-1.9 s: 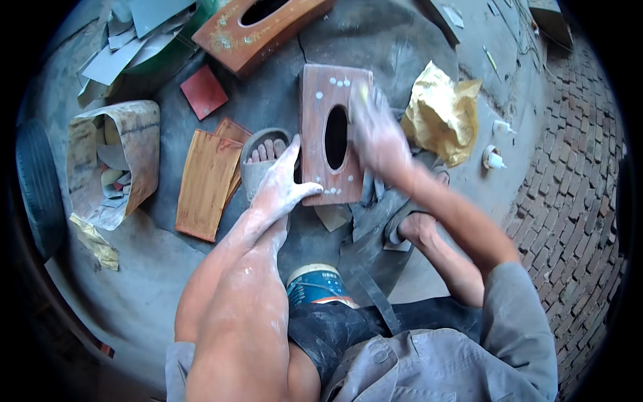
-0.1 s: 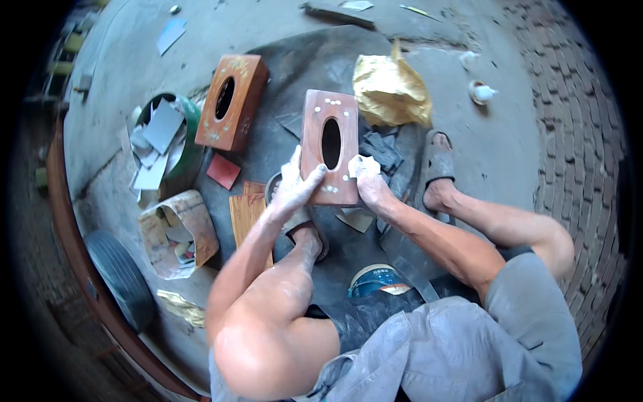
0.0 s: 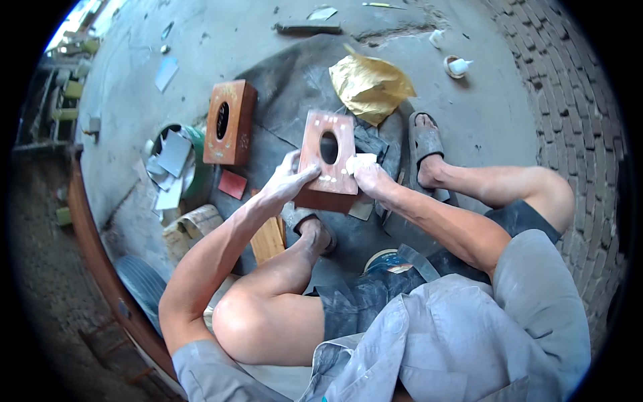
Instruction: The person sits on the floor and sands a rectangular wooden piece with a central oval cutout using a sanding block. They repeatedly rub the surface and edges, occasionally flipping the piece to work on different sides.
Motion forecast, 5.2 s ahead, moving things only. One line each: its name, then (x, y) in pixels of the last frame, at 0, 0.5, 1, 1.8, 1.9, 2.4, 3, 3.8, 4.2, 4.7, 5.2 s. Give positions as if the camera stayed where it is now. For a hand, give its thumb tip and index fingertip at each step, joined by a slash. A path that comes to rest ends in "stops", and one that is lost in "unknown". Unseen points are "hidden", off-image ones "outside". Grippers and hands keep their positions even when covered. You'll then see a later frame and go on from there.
dusty wooden tissue box with oval cutout: (329, 156) (345, 232) (375, 239) stops
folded piece of sandpaper: (362, 162) (371, 216) (408, 221) (401, 242) (407, 252) (401, 245) (404, 251) (396, 251) (390, 252) (386, 261) (389, 267)
left hand: (314, 167)/(301, 154) (336, 248)/(339, 241) (368, 261)/(355, 252) (356, 215)/(358, 215) stops
right hand: (347, 170)/(340, 175) (367, 244)/(375, 239) (412, 242)/(414, 238) (413, 269)/(399, 253) (415, 273)/(401, 258) (410, 275)/(396, 257) (410, 277)/(398, 258) (406, 278)/(394, 262) (399, 272)/(391, 258) (396, 286)/(383, 269) (417, 283)/(393, 272)

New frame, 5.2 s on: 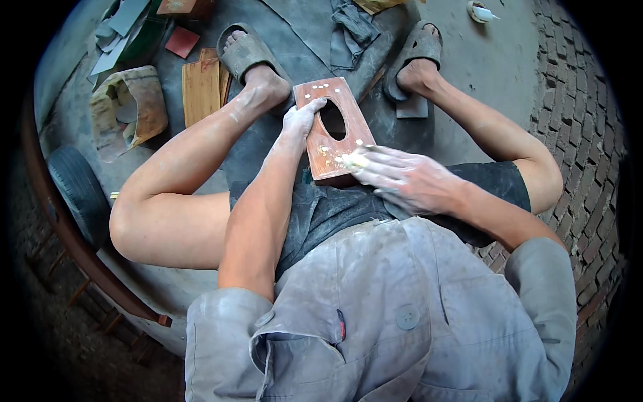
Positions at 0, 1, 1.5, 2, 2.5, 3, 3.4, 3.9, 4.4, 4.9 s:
folded piece of sandpaper: (352, 161) (312, 181) (338, 167) (334, 141) (340, 163) (328, 141) (326, 143) (317, 136) (320, 156) (311, 130)
right hand: (381, 192)/(356, 167) (353, 202)/(325, 187) (360, 186)/(345, 163) (351, 176)/(338, 149) (351, 185)/(341, 158) (344, 178)/(334, 154) (340, 160)/(333, 146) (336, 169)/(320, 148) (339, 173)/(324, 154) (332, 159)/(316, 140)

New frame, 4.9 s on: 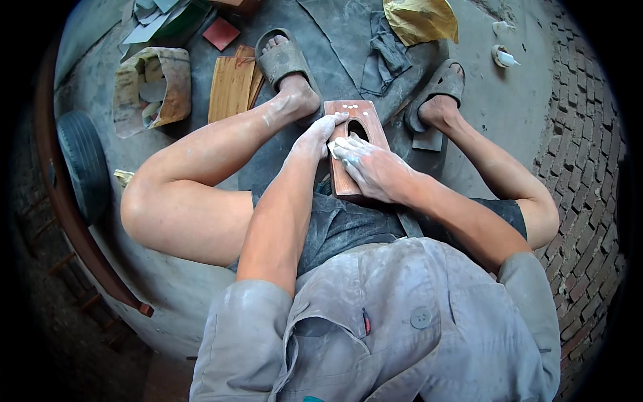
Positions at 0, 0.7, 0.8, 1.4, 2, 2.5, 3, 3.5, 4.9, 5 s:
dusty wooden tissue box with oval cutout: (358, 139) (356, 138) (357, 144) (358, 143) (358, 143) (357, 135) (351, 143) (372, 208) (354, 176) (354, 178)
folded piece of sandpaper: (337, 147) (330, 145) (334, 160) (334, 127) (333, 127) (340, 144) (379, 122) (479, 123) (457, 98) (453, 104)
left hand: (349, 114)/(352, 119) (327, 103)/(339, 116) (311, 105)/(320, 121) (355, 207)/(356, 180) (367, 212)/(359, 193) (371, 198)/(361, 172) (353, 145)/(342, 137) (362, 243)/(349, 140) (340, 197)/(336, 147) (339, 197)/(336, 146)
right hand: (352, 177)/(339, 157) (344, 172)/(334, 159) (344, 177)/(335, 162) (341, 153)/(334, 136) (343, 152)/(336, 134) (354, 152)/(345, 143) (375, 117)/(364, 109) (492, 134)/(460, 97) (456, 104)/(438, 89) (451, 107)/(435, 94)

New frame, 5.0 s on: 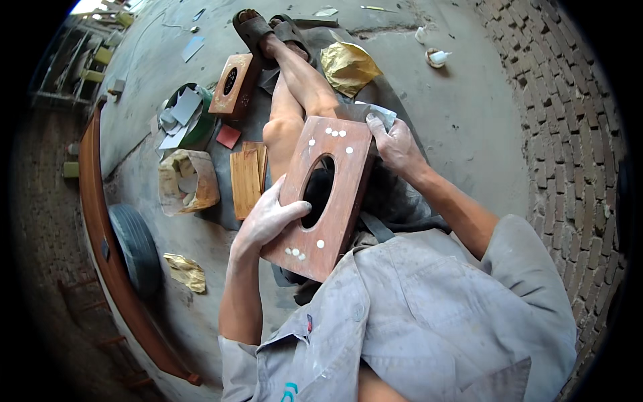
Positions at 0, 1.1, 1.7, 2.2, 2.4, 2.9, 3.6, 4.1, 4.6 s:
dusty wooden tissue box with oval cutout: (320, 194) (321, 191) (332, 191) (338, 189) stops
folded piece of sandpaper: (374, 113) (345, 177) (330, 120) (317, 135) (308, 154) (320, 138) (325, 132) (314, 135) (310, 135)
left hand: (307, 205)/(304, 179) (306, 197)/(283, 158) (314, 198)/(289, 159) (320, 191)/(291, 166) (320, 189)/(287, 170) (324, 189)/(293, 177) (323, 188)/(291, 174) (321, 189)/(294, 181) (324, 186)/(300, 184)
right hand: (369, 114)/(362, 115) (367, 193)/(349, 169) (338, 138)/(332, 119) (340, 150)/(322, 136) (337, 164)/(317, 150) (341, 165)/(321, 147) (346, 154)/(329, 135) (334, 155)/(317, 141) (331, 154)/(313, 140)

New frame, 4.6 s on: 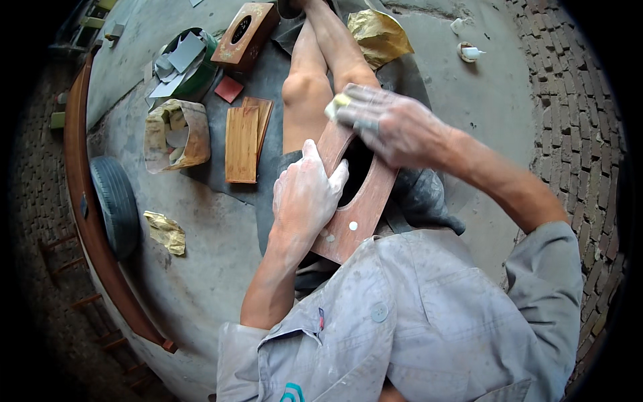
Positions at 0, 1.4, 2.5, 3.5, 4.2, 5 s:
dusty wooden tissue box with oval cutout: (355, 172) (355, 168) (352, 174) (355, 174) (368, 160) (355, 171)
folded piece of sandpaper: (338, 106) (357, 88) (362, 118) (392, 106) (387, 90) (324, 144)
left hand: (340, 166)/(311, 158) (341, 165)/(307, 150) (337, 168)/(307, 152) (341, 170)/(304, 150) (351, 154)/(319, 142) (349, 255)/(309, 174)
right hand: (358, 132)/(340, 112) (372, 125)/(353, 100) (391, 141)/(370, 113) (403, 157)/(387, 125) (407, 118)/(386, 92) (361, 175)/(327, 155)

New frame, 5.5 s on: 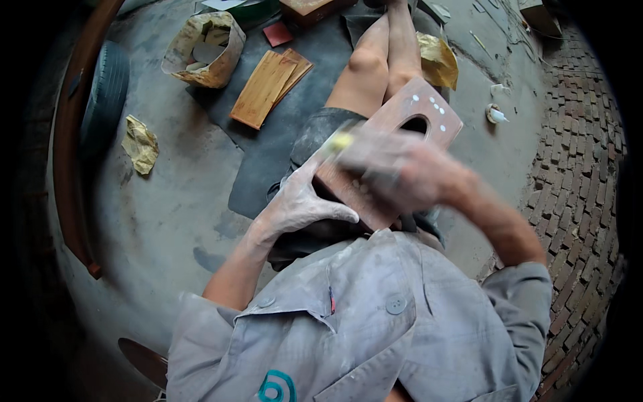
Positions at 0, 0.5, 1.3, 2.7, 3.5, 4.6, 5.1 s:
dusty wooden tissue box with oval cutout: (392, 149) (395, 144) (397, 148) (396, 146) (394, 145) (375, 145) (383, 141)
folded piece of sandpaper: (339, 143) (308, 166) (361, 150) (396, 164) (392, 193) (449, 106) (421, 69)
left hand: (357, 221)/(346, 143) (352, 219)/(346, 149) (351, 216)/(347, 142) (348, 220)/(347, 143) (345, 216)/(343, 145) (386, 77)/(391, 83) (364, 60)/(367, 58)
right hand: (366, 182)/(336, 158) (352, 198)/(322, 173) (381, 194)/(361, 170) (413, 203)/(398, 178) (419, 215)/(401, 195) (431, 118)/(436, 99) (431, 76)/(420, 59)

